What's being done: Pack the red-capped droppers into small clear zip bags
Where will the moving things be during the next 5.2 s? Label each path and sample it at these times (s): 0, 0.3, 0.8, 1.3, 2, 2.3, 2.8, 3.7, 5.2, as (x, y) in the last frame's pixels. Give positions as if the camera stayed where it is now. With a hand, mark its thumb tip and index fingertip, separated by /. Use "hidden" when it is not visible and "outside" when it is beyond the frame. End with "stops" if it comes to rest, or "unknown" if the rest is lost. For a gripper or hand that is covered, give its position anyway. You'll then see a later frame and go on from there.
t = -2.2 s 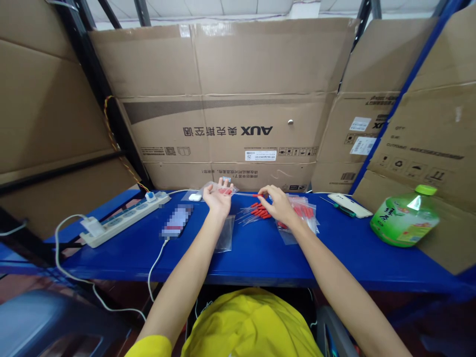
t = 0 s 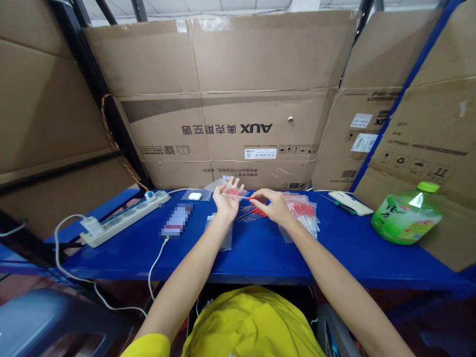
small clear zip bag: (225, 189) (230, 190) (239, 193) (242, 194) (252, 200) (273, 194) (256, 204) stops
left hand: (226, 186)/(227, 176) (233, 187)/(235, 176) (245, 190)/(252, 183) (243, 188)/(254, 184) (239, 181)/(257, 191) (254, 183)/(256, 203) (257, 184)/(256, 188) (261, 189)/(260, 192) (259, 186)/(257, 191)
right hand: (251, 200)/(251, 200) (248, 203)/(245, 199) (248, 203)/(253, 198) (251, 199)/(247, 198) (256, 194)/(252, 194) (278, 178)/(283, 169) (263, 190)/(263, 184) (260, 193)/(262, 194) (261, 192)/(262, 194)

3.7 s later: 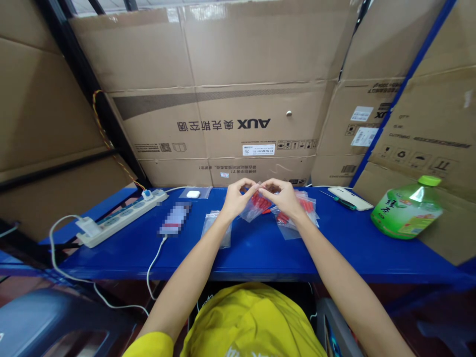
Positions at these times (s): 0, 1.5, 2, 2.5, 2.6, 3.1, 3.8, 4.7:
small clear zip bag: (255, 203) (255, 203) (254, 199) (254, 202) (255, 201) (255, 199) (318, 209) (322, 215)
left hand: (260, 186)/(258, 189) (257, 183)/(255, 188) (257, 184)/(255, 189) (254, 181)/(253, 185) (253, 180)/(252, 184) (254, 180)/(256, 185) (227, 191)/(224, 194) (219, 202)/(218, 203)
right hand: (259, 190)/(260, 191) (259, 189)/(260, 191) (261, 188)/(262, 191) (262, 186)/(264, 189) (263, 185)/(265, 188) (263, 186)/(263, 187) (310, 193)/(314, 197) (261, 185)/(256, 186)

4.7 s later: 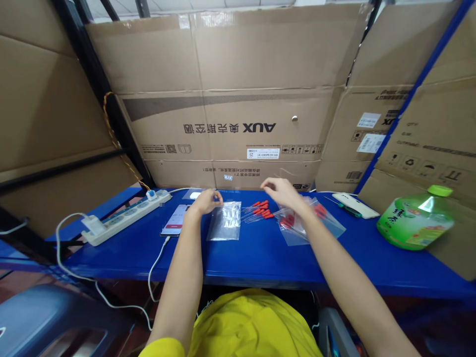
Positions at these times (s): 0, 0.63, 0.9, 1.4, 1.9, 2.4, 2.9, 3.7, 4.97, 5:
small clear zip bag: (226, 220) (222, 219) (227, 208) (237, 183) (233, 183) (238, 185) (234, 183) (227, 185) (231, 198) (231, 198)
left hand: (222, 204)/(221, 206) (218, 206)/(223, 199) (211, 207)/(221, 199) (228, 180)/(221, 173) (242, 183)/(239, 193) (239, 190)/(237, 195) (243, 187)/(243, 195) (227, 173)/(243, 180) (228, 180)/(239, 180) (228, 180)/(239, 180)
right hand: (265, 189)/(260, 190) (226, 204)/(226, 204) (236, 193)/(234, 196) (247, 182)/(248, 180) (241, 187)/(241, 185) (247, 187)/(244, 182) (244, 189)/(244, 184) (243, 194)/(235, 193) stops

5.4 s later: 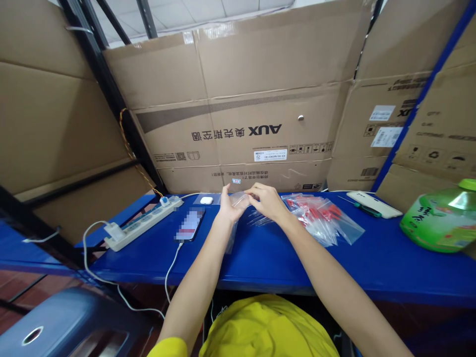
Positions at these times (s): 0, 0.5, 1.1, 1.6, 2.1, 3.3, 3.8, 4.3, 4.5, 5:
small clear zip bag: (239, 200) (238, 200) (230, 196) (225, 191) (239, 191) (229, 197) (220, 196) (224, 195) (226, 194) (234, 190)
red-capped dropper: hidden (270, 207) (266, 206) (249, 197) (243, 198) (230, 198) (222, 197) (226, 196) (227, 196) hidden
red-capped dropper: hidden hidden hidden hidden hidden (263, 208) (260, 193) (250, 193) (242, 197) (243, 195)
left hand: (233, 184)/(246, 183) (230, 185)/(241, 186) (221, 186)/(233, 184) (211, 187)/(217, 184) (238, 188)/(241, 180) (229, 191)/(230, 185) (216, 191)/(219, 183) (220, 190)/(221, 183) (221, 189)/(225, 181) (238, 189)/(235, 180)
right hand: (250, 197)/(242, 195) (283, 207)/(278, 206) (278, 204)/(275, 205) (258, 198)/(256, 198) (249, 200)/(245, 200) (275, 214)/(273, 215) (270, 190)/(270, 186) (256, 194)/(257, 191) (250, 200)/(250, 196) (250, 200)/(254, 199)

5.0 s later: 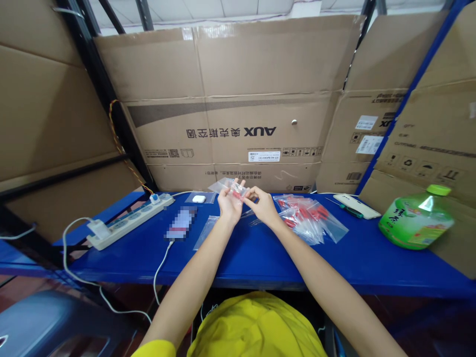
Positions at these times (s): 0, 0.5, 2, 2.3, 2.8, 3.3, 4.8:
small clear zip bag: (228, 189) (228, 190) (217, 191) (226, 189) (232, 189) (234, 190) (238, 191)
red-capped dropper: hidden hidden (252, 188) (243, 192) (243, 194) (242, 193) hidden
left hand: (232, 188)/(230, 180) (230, 189)/(231, 181) (218, 188)/(217, 181) (228, 187)/(229, 181) (235, 189)/(237, 183) (234, 189)/(243, 180) (239, 192)/(252, 184)
right hand: (244, 199)/(247, 199) (258, 200)/(258, 198) (261, 188)/(263, 186) (250, 196)/(249, 193) (251, 197)/(252, 198) (250, 195)/(250, 192) (254, 198)/(258, 199)

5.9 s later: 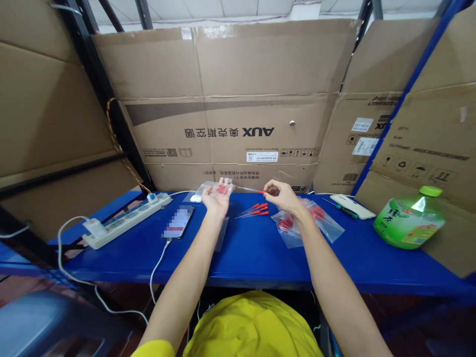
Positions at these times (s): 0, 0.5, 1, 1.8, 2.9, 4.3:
small clear zip bag: (212, 191) (223, 189) (230, 188) (227, 192) (220, 189) (231, 193)
red-capped dropper: (254, 190) (239, 196) (240, 194) hidden hidden hidden
red-capped dropper: hidden hidden hidden (255, 208) (237, 196) (238, 195)
left hand: (213, 186)/(219, 177) (226, 188)/(229, 177) (236, 191)/(244, 180) (232, 191)/(234, 183) (224, 187)/(226, 178) (231, 189)/(243, 182)
right hand: (265, 196)/(265, 194) (246, 201)/(247, 199) (244, 199)/(248, 196) (268, 213)/(266, 211) (244, 200)/(244, 198) (244, 202)/(242, 198)

